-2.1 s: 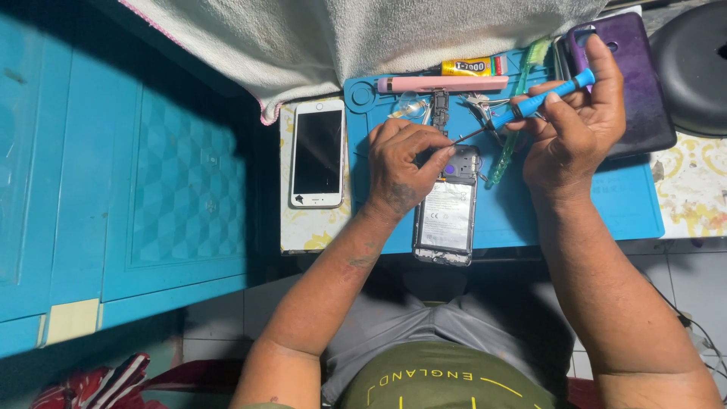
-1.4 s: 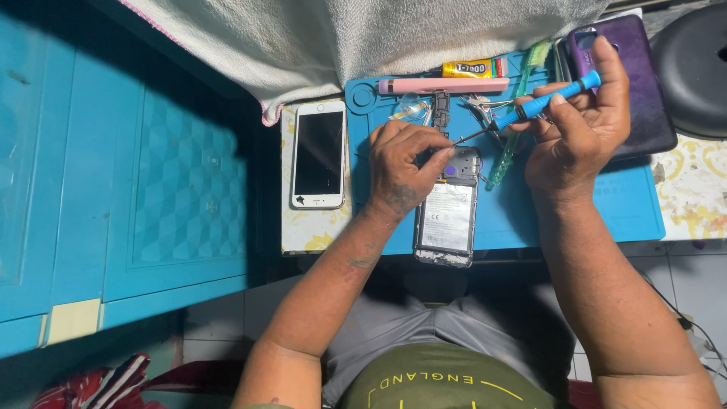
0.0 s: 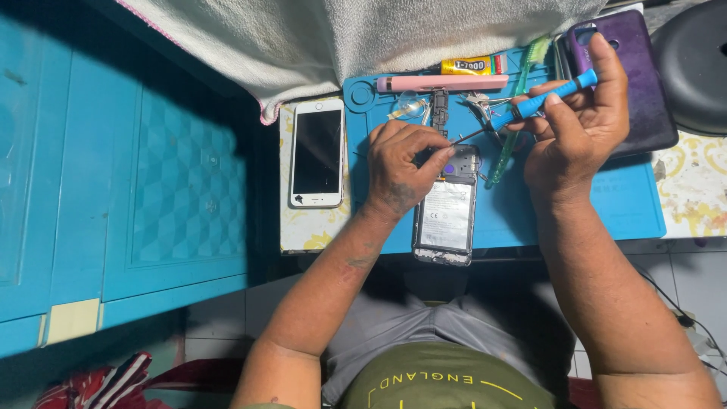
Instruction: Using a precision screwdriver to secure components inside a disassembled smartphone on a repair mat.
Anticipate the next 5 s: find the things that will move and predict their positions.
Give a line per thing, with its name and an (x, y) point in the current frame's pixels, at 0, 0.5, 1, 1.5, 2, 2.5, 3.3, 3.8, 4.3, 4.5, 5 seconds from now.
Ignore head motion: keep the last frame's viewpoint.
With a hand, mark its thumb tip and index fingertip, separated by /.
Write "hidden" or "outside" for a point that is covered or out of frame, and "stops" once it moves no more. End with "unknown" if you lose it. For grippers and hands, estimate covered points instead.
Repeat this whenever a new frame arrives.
right hand: (550, 100)/(598, 38) (551, 102)/(598, 38) (546, 105)/(592, 40) (547, 103)/(592, 40) (549, 101)/(596, 40) (550, 98)/(588, 40) (549, 100)/(587, 40) (555, 100)/(597, 37) (549, 102)/(597, 39) (548, 102)/(596, 41) (543, 113)/(591, 55)

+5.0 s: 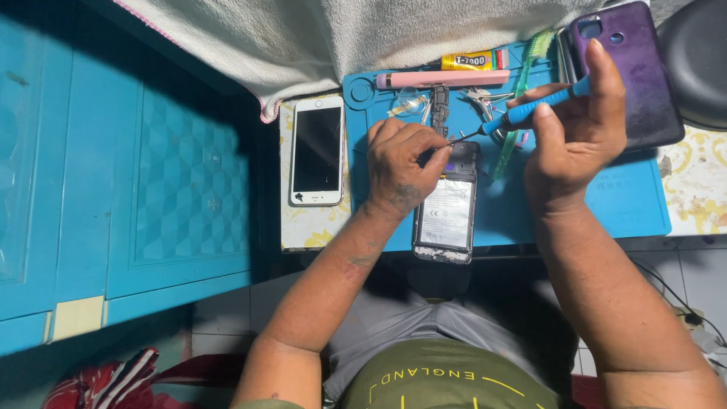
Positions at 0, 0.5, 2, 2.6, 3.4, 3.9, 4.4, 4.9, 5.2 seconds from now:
left hand: (445, 144)/(441, 151) (438, 142)/(439, 154) (452, 146)/(445, 149) (452, 146)/(445, 150) (453, 146)/(445, 146) (424, 151)/(420, 114) (455, 163)/(438, 156) (472, 193)/(440, 160) (477, 196)/(449, 159)
right hand: (543, 109)/(592, 48) (521, 121)/(577, 79) (544, 110)/(616, 55) (546, 108)/(615, 55) (542, 104)/(613, 51) (545, 110)/(620, 55) (535, 113)/(604, 62) (544, 107)/(619, 57) (542, 107)/(617, 56)

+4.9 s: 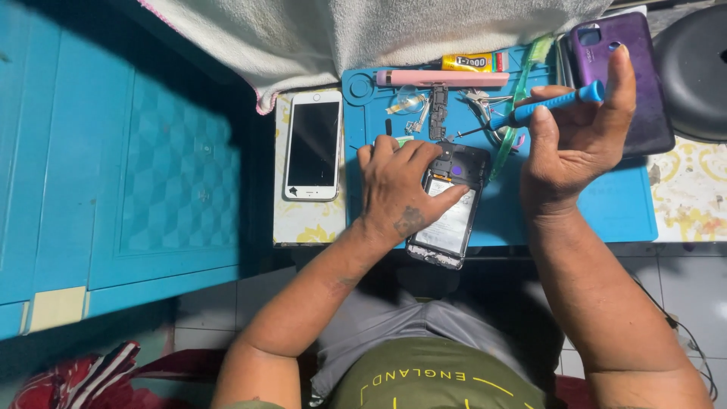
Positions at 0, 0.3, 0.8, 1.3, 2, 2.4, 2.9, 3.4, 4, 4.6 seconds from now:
blue precision screwdriver: (526, 112) (525, 115) (519, 117) (519, 121) (512, 134) (502, 140) (511, 125) (508, 127) (499, 140) (477, 150)
left hand: (469, 191)/(438, 158) (475, 195)/(448, 156) (470, 210)/(455, 165) (471, 209)/(456, 169) (411, 161)/(448, 156) (415, 162)/(446, 160) (462, 193)/(445, 162) (477, 211)/(446, 165) (472, 206)/(435, 159) (460, 212)/(437, 154)
right hand: (544, 108)/(621, 61) (542, 108)/(620, 60) (534, 111)/(604, 64) (532, 111)/(607, 65) (519, 127)/(588, 81) (506, 134)/(563, 90) (526, 116)/(596, 70) (522, 117)/(589, 73) (508, 133)/(571, 90) (481, 147)/(519, 111)

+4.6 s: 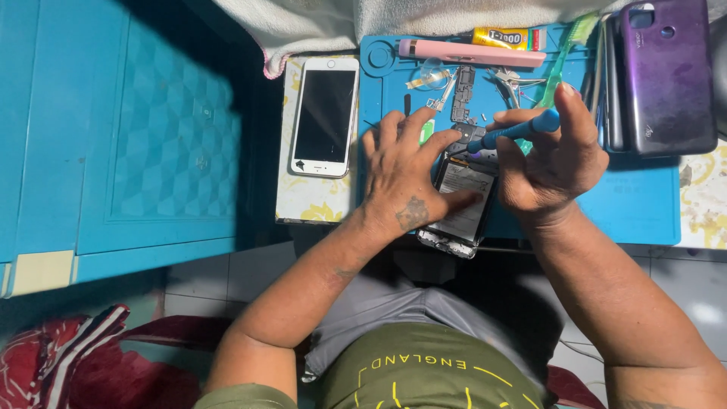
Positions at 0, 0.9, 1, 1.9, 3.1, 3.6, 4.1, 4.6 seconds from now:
blue precision screwdriver: (508, 135) (517, 98) (514, 98) (534, 89) (530, 88) (525, 88) (523, 89) (531, 89)
right hand: (511, 132)/(565, 94) (528, 92)/(602, 35) (523, 94)/(593, 38) (552, 90)/(634, 10) (545, 90)/(625, 10) (540, 90)/(617, 10) (538, 90)/(614, 10) (547, 88)/(631, 15)

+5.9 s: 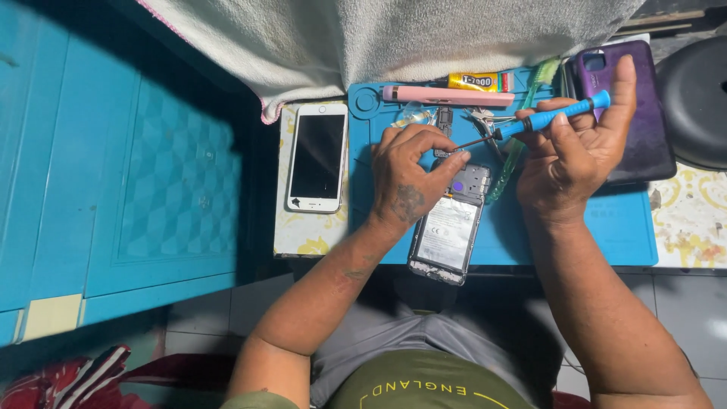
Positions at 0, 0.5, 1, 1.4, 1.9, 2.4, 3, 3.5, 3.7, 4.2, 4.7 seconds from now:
blue precision screwdriver: (532, 123) (532, 122) (535, 125) (533, 129) (530, 130) (529, 132) (530, 131) (527, 132) (518, 136) (504, 141) (495, 140)
left hand: (464, 156)/(452, 156) (463, 153)/(451, 155) (456, 157)/(447, 157) (454, 159)/(445, 159) (457, 159)/(445, 161) (455, 160)/(444, 164) (457, 162)/(444, 161) (477, 232)/(444, 183) (469, 234)/(447, 182) (470, 233)/(446, 176) (469, 233)/(446, 175)
right hand: (557, 114)/(629, 66) (557, 113)/(629, 65) (558, 119)/(636, 67) (550, 125)/(637, 72) (549, 128)/(632, 74) (547, 128)/(629, 74) (549, 129)/(631, 75) (546, 129)/(626, 74) (533, 129)/(604, 79) (508, 137)/(561, 94) (502, 136)/(545, 91)

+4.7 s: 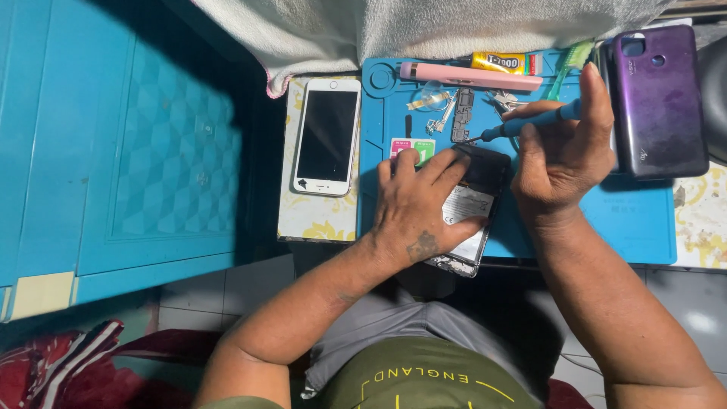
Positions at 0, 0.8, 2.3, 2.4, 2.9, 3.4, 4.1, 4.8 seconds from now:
blue precision screwdriver: (526, 125) (522, 123) (559, 111) (561, 110) (563, 110) (564, 109) (562, 115) (554, 128)
left hand: (486, 223)/(465, 161) (485, 225)/(466, 161) (475, 186)/(461, 147) (481, 169)/(466, 134) (483, 149)/(476, 142) (479, 148)/(476, 143) (475, 147)/(473, 147) (464, 146)/(461, 157)
right hand: (531, 121)/(591, 72) (526, 122)/(582, 66) (579, 103)/(662, 47) (583, 100)/(660, 47) (586, 98)/(660, 48) (583, 97)/(661, 47) (584, 110)/(673, 51) (576, 124)/(662, 82)

